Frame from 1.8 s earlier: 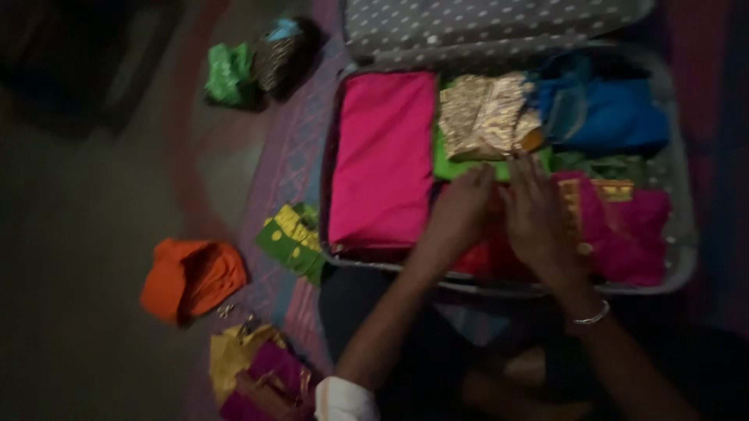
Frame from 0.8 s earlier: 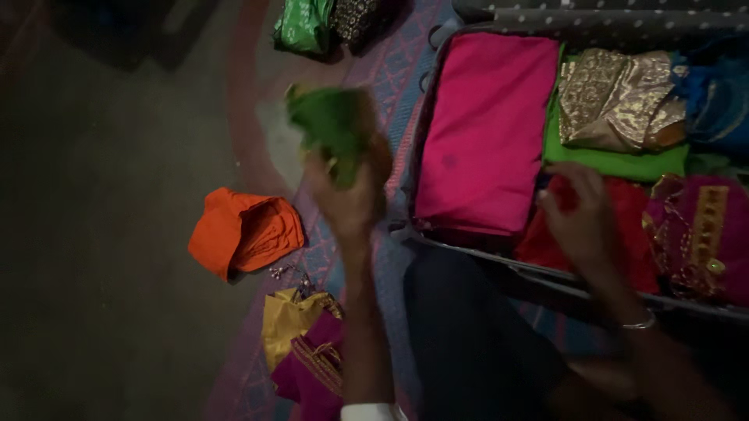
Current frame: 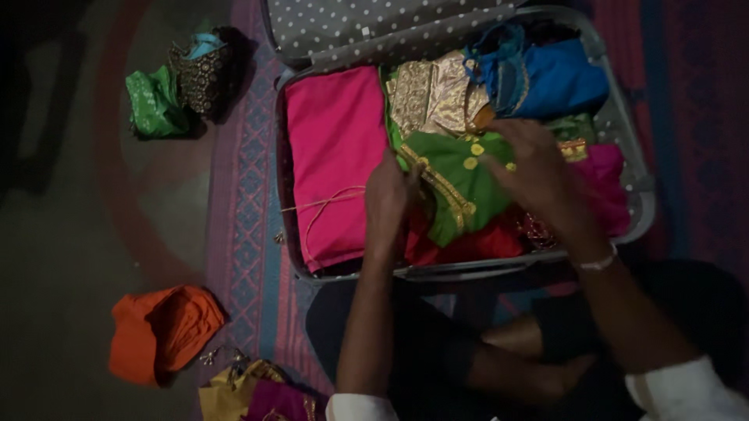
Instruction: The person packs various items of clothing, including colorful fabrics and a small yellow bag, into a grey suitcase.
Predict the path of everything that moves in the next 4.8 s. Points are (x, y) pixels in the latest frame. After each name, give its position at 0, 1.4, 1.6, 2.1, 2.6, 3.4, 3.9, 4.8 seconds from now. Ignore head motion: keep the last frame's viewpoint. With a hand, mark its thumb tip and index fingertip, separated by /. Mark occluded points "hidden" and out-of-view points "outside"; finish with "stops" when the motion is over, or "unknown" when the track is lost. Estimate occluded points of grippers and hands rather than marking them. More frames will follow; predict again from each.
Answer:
green blouse with gold pattern: (462, 181) outside outside (417, 7) (407, 31) (465, 48) (478, 29) (486, 129)
right hand: (489, 159)/(490, 132) outside (507, 60)/outside (475, 70)/(471, 27) (457, 70)/(459, 14) (583, 69)/(591, 55) (583, 1)/outside (600, 203)/(588, 184)

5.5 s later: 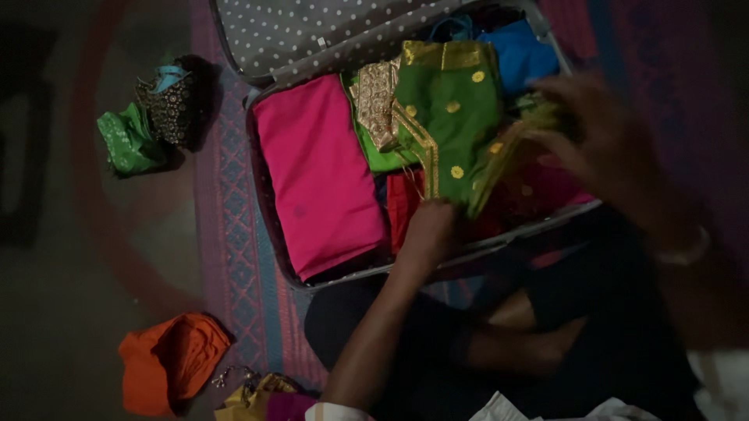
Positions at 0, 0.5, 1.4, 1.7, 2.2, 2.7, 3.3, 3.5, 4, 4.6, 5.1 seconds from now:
green blouse with gold pattern: (454, 123) (449, 130) (461, 115) (468, 117) (465, 118) (466, 106) (467, 105) (472, 108) (467, 130) (467, 133) (467, 138)
left hand: (465, 223)/(461, 216) (444, 200)/(420, 191) (441, 198)/(428, 173) (395, 186)/(384, 192) (368, 181)/(366, 159) (404, 191)/(401, 183) (414, 223)/(424, 229) (354, 219)/(360, 225) (378, 198)/(389, 166) (419, 121)/(428, 132) (459, 155)/(440, 152)
right hand: (531, 134)/(538, 93) (422, 90)/(410, 51) (496, 197)/(460, 163) (480, 195)/(484, 154) (495, 195)/(487, 162) (516, 156)/(518, 146) (520, 149)/(518, 136) (519, 158)/(517, 139) (493, 222)/(468, 200) (535, 169)/(534, 179) (493, 53)/(484, 58)

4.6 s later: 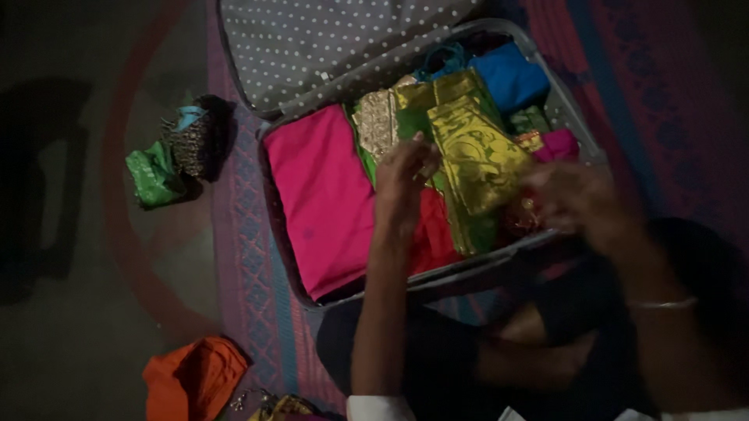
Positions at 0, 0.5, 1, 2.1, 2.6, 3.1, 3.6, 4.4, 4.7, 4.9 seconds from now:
green blouse with gold pattern: (468, 150) (470, 152) (469, 149) (471, 144) (476, 134) (471, 136) (454, 168) (446, 212) (444, 223) (440, 221)
left hand: (422, 140)/(431, 151) (463, 170)/(445, 168) (464, 188)/(455, 191) (429, 143)/(446, 141) (451, 155)/(429, 135) (432, 146)/(408, 144) (436, 190)/(415, 165) (403, 208)/(394, 190) (413, 222)/(389, 192) (418, 218)/(396, 190)
right hand: (535, 181)/(535, 190) (488, 76)/(480, 80) (471, 105)/(460, 92) (487, 147)/(485, 118) (471, 161)/(461, 126) (488, 173)/(456, 136) (488, 200)/(437, 177) (450, 241)/(441, 221) (426, 234)/(408, 197) (429, 233)/(412, 194)

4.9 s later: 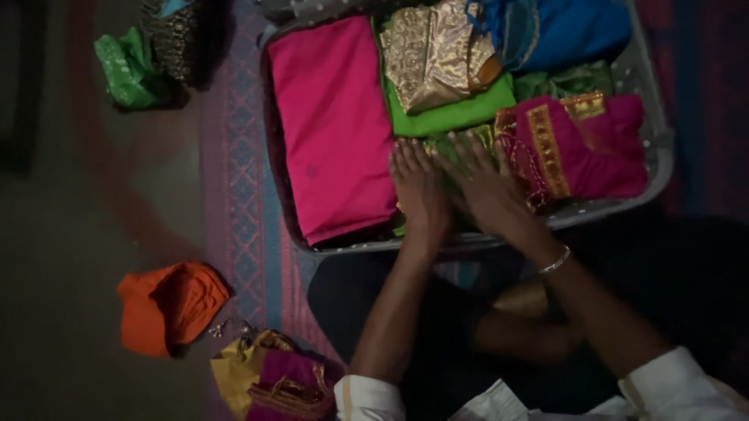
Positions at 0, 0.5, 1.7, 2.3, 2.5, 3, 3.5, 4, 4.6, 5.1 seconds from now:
green blouse with gold pattern: (451, 181) (451, 180) hidden (494, 185) stops
magenta blouse with gold trim and yellow sleeves: (293, 386) (293, 386) (213, 398) outside (156, 409) (439, 198) (502, 135) (503, 67) stops
left hand: (436, 175)/(417, 142) (434, 171)/(416, 140) (218, 384)/(206, 379) outside/(178, 420) (213, 382)/(179, 376) (407, 169)/(398, 153) (472, 151)/(455, 138) (432, 94)/(417, 73) (418, 104)/(419, 102) (483, 125)/(459, 103)
right hand: (447, 195)/(437, 148) (447, 197)/(440, 149) (218, 370)/(204, 359) (212, 401)/(200, 396) (210, 367)/(187, 360) (468, 124)/(460, 105) (493, 132)/(500, 68) (496, 17)/outside (546, 118)/(568, 85) (531, 142)/(550, 117)

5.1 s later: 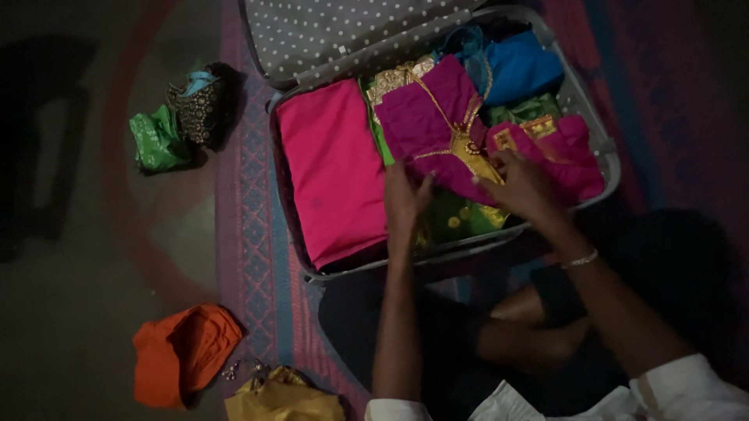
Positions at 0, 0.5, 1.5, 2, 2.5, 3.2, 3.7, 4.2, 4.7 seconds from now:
magenta blouse with gold trim and yellow sleeves: (439, 126) (438, 122) (431, 138) (432, 129) (432, 130) (432, 122) (448, 161) (429, 115) outside
left hand: (434, 172)/(412, 154) (413, 178)/(409, 167) (407, 179)/(394, 165) (409, 165)/(393, 147) (415, 176)/(403, 158) (423, 169)/(387, 130) (418, 142)/(411, 87) (252, 26)/outside outside
right hand: (478, 183)/(493, 161) (475, 190)/(484, 170) (472, 235)/(455, 188) (473, 187)/(473, 172) (463, 214)/(475, 160) (472, 158)/(452, 104) (485, 145)/(461, 76) outside outside

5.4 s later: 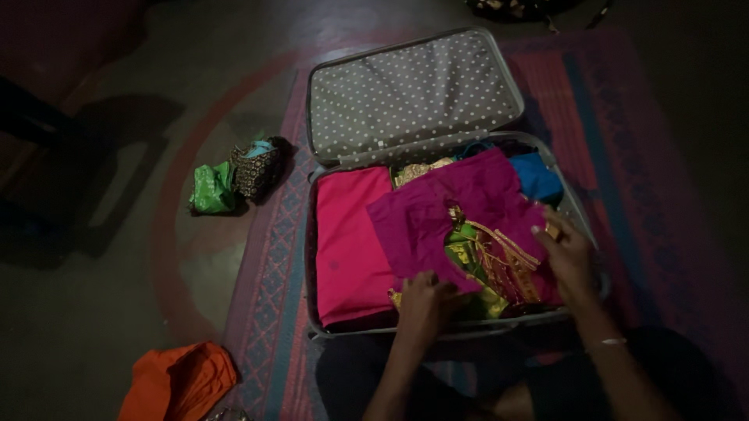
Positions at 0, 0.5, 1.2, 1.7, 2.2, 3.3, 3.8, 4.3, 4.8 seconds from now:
magenta blouse with gold trim and yellow sleeves: (456, 216) (410, 227) (413, 230) (423, 239) (422, 233) (422, 231) (425, 225) (422, 217) (425, 228)
left hand: (458, 302)/(454, 290) (442, 299)/(448, 278) (445, 292)/(429, 261) (414, 232)/(410, 240) (393, 220)/(373, 216) (404, 261)/(400, 263) (394, 240)/(388, 232) (413, 242)/(416, 230) (421, 245)/(425, 242)
right hand: (534, 231)/(538, 212) (462, 288)/(431, 263) (462, 305)/(435, 253) (468, 304)/(440, 294) (458, 304)/(441, 292) (457, 298)/(434, 282) (472, 264)/(473, 249) (457, 272)/(465, 234) (471, 273)/(465, 252)

